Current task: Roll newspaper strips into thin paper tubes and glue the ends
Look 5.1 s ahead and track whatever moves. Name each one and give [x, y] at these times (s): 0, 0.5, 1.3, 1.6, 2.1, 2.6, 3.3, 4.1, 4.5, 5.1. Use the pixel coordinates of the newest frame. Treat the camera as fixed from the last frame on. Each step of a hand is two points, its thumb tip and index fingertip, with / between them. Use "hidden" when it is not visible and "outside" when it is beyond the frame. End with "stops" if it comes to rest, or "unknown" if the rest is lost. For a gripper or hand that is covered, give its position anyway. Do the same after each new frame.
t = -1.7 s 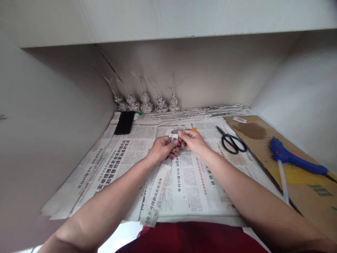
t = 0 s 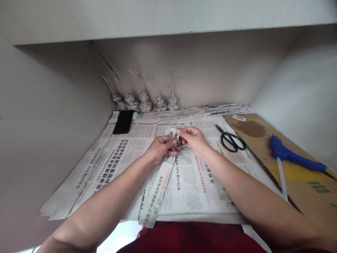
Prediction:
left hand: [181, 141]/[180, 143] [174, 133]/[175, 139] [176, 134]/[177, 140] [177, 136]/[177, 142] [178, 137]/[178, 141] [179, 137]/[178, 143] [178, 136]/[177, 142] [179, 138]/[178, 143] [181, 140]/[178, 143] [183, 142]/[180, 145]
right hand: [176, 130]/[180, 135] [178, 135]/[177, 133] [185, 127]/[181, 121] [176, 133]/[175, 136] [176, 130]/[175, 132] [176, 130]/[175, 132] [177, 131]/[176, 133] [176, 130]/[176, 134] [176, 130]/[176, 132] [174, 131]/[178, 136]

